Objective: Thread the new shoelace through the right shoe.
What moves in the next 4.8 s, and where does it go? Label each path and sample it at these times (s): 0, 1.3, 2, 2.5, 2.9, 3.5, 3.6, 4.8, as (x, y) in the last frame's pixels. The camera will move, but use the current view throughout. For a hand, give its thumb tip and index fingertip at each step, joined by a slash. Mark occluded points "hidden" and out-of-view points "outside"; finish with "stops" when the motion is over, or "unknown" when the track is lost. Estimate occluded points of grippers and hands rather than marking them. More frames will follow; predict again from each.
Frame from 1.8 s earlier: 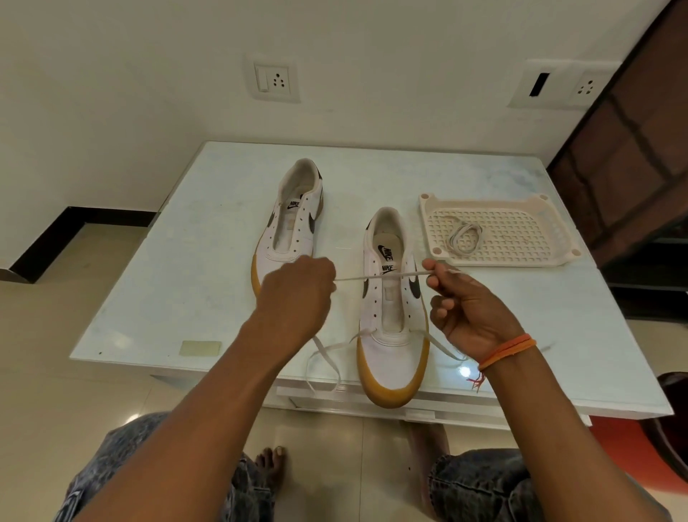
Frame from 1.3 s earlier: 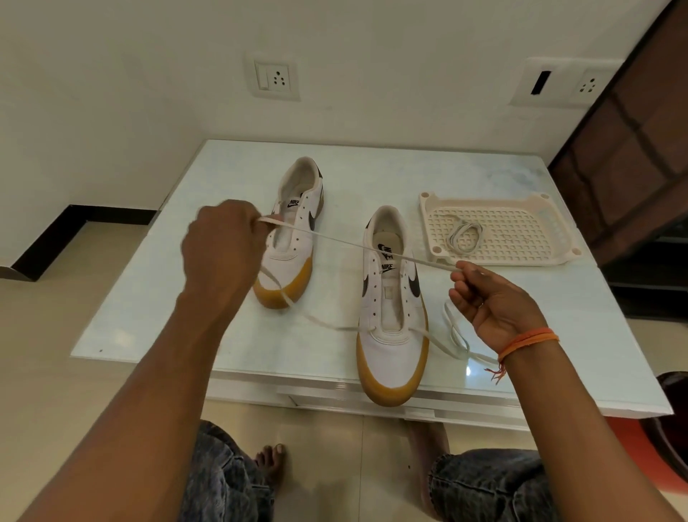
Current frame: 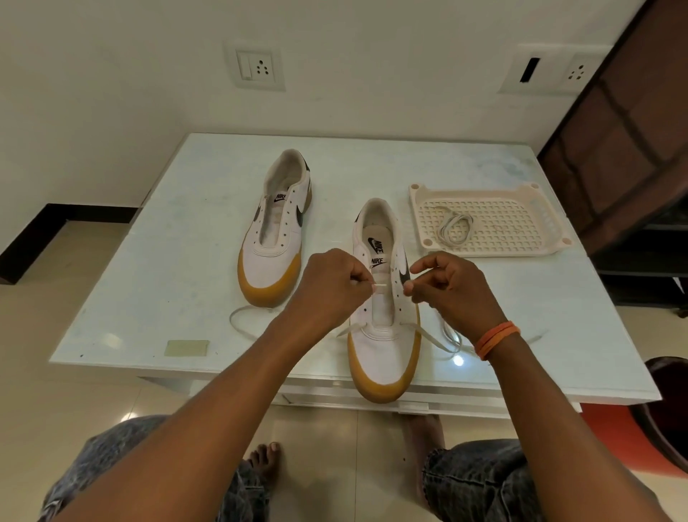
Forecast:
long white shoelace: (414, 327) (405, 328) (405, 328) (378, 316) (376, 317) (376, 316) (377, 315) (399, 321)
left hand: (369, 279)/(371, 285) (386, 309)/(384, 305) (390, 310)/(383, 304) (343, 273)/(368, 266) (331, 286)/(383, 263) (334, 278)/(377, 272) (335, 278)/(376, 272) (343, 274)/(375, 275)
right hand: (405, 285)/(411, 273) (401, 317)/(403, 311) (408, 303)/(410, 308) (424, 288)/(424, 287) (403, 311)/(407, 311) (397, 317)/(403, 309) (408, 308)/(414, 305) (396, 309)/(404, 307)

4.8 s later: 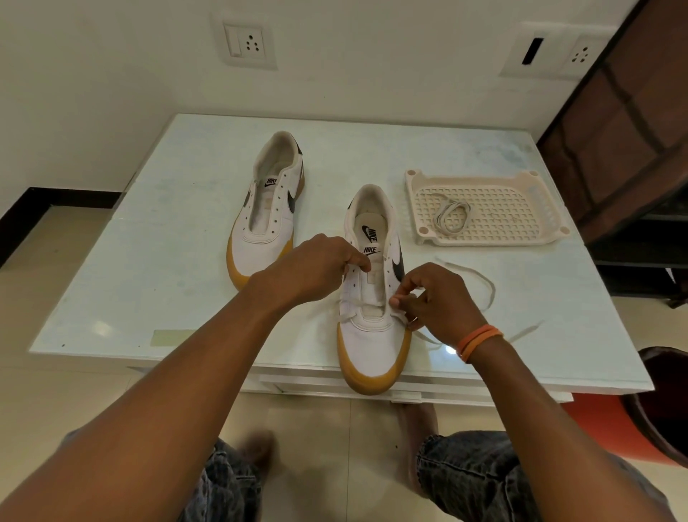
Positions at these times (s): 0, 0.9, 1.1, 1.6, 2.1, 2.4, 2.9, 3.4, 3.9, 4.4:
long white shoelace: (393, 311) (401, 300) (396, 311) (397, 313) (401, 319) (397, 308) (441, 307) (441, 308) (484, 307) (442, 312)
left hand: (336, 262)/(369, 264) (347, 265)/(366, 265) (357, 287)/(371, 275) (365, 315)/(374, 299) (382, 308)/(381, 295) (364, 314)/(367, 294) (398, 321)/(396, 308) (409, 326)/(414, 307) (445, 352)/(441, 327) (420, 288)/(413, 276)
right hand: (390, 298)/(399, 297) (407, 288)/(410, 280) (395, 303)/(402, 299) (396, 300)/(403, 297) (401, 296)/(406, 297) (413, 285)/(417, 292) (501, 338)/(502, 317) (505, 343)/(499, 346) (545, 254)/(523, 249) (451, 266)/(443, 268)

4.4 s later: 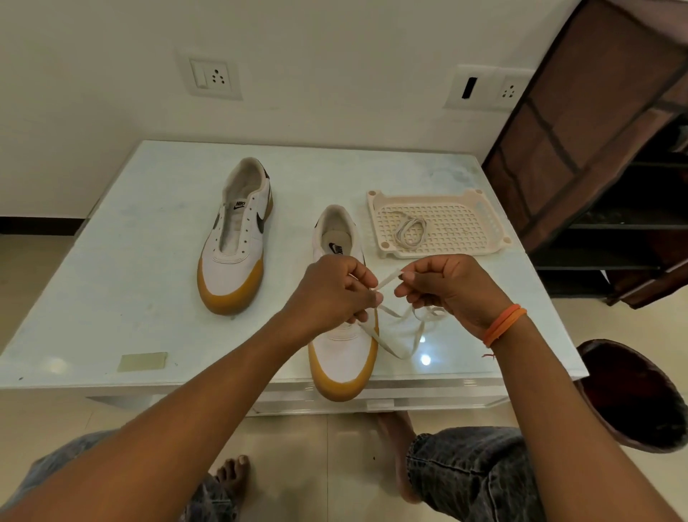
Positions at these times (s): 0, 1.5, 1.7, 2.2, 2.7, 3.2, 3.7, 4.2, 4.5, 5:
long white shoelace: (401, 316) (417, 305) (415, 304) (417, 301) (337, 318) (343, 316) (342, 316) (337, 315) (335, 316) (331, 320)
left hand: (380, 296)/(374, 286) (321, 318)/(319, 316) (318, 320)/(316, 318) (314, 306)/(306, 309) (272, 264)/(253, 263) (311, 309)/(310, 306) (293, 304)/(293, 285) (269, 271)/(269, 273) (260, 277)/(255, 270) (324, 314)/(317, 307)
right hand: (407, 275)/(400, 277) (332, 308)/(332, 308) (329, 308)/(329, 309) (330, 307)/(331, 305) (350, 298)/(334, 295) (393, 287)/(346, 275) (385, 278)/(349, 276) (379, 281)/(349, 276) (372, 284)/(348, 276) (334, 311)/(334, 307)

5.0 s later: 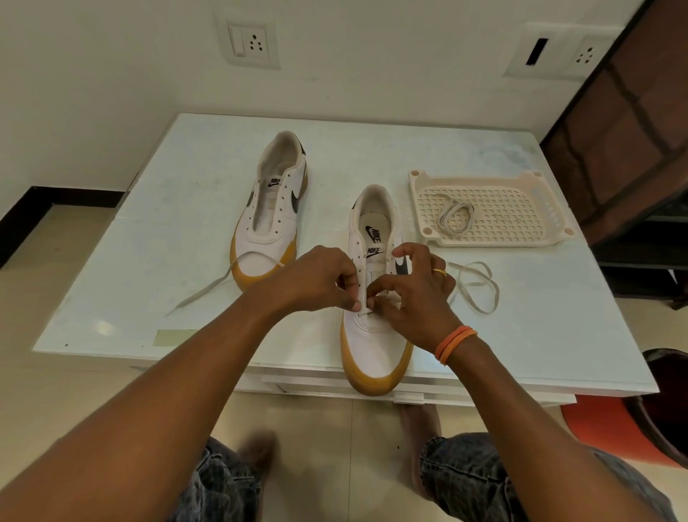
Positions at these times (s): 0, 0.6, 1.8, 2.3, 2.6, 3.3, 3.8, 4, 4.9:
long white shoelace: (367, 310) (369, 308) (411, 300) (413, 302) (411, 298) (433, 305) (447, 296) (424, 299) (377, 306)
left hand: (359, 303)/(352, 295) (360, 296)/(349, 296) (401, 296)/(409, 281) (401, 297)/(407, 288) (401, 274)/(407, 270) (428, 283)/(430, 271) (445, 263)/(439, 240) (430, 258)/(433, 230) (390, 251)/(385, 235)
right hand: (369, 300)/(369, 296) (380, 285)/(385, 288) (502, 284)/(506, 275) (472, 287)/(488, 287) (470, 263)/(484, 258) (454, 277)/(471, 256) (458, 251)/(426, 225) (453, 256)/(424, 230) (394, 255)/(383, 240)

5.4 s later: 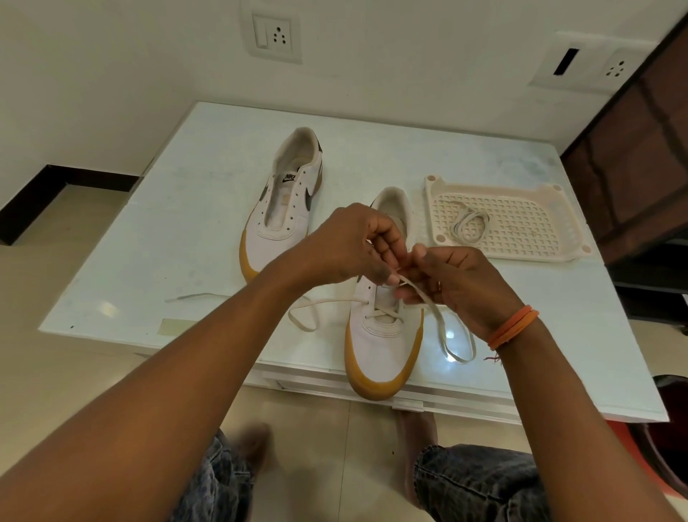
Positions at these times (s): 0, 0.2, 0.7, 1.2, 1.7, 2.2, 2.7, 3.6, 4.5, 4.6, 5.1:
long white shoelace: (384, 311) (383, 310) (383, 312) (372, 311) (371, 310) (376, 304) stops
left hand: (393, 282)/(397, 258) (394, 284)/(399, 261) (382, 286)/(393, 257) (363, 293)/(363, 289) (367, 293)/(364, 289) (306, 249)/(312, 252) (364, 275)/(338, 292) (349, 261)/(319, 280) (316, 225)/(296, 246) (349, 256)/(323, 279) (344, 245)/(342, 249)
right hand: (415, 257)/(397, 266) (405, 278)/(394, 278) (387, 281)/(383, 281) (390, 295)/(388, 294) (381, 290)/(377, 288) (416, 276)/(387, 275) (441, 275)/(397, 253) (448, 275)/(405, 251) stops

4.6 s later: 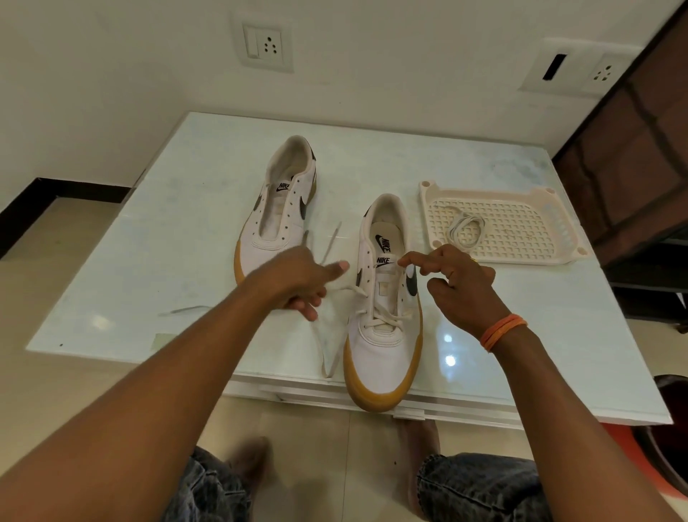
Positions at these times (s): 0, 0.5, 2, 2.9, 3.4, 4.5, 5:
long white shoelace: (374, 309) (374, 309) (348, 311) (353, 305) (351, 315) (361, 312) (384, 322)
left hand: (346, 265)/(320, 289) (341, 254)/(338, 258) (366, 295)/(373, 299) (369, 320)/(364, 305) (308, 238)/(314, 227) (387, 274)/(387, 279) (409, 299)/(400, 306)
right hand: (440, 280)/(401, 259) (444, 279)/(401, 259) (370, 324)/(361, 304) (374, 332)/(363, 325) (367, 342)/(360, 339) (331, 347)/(334, 352) (411, 303)/(409, 291)

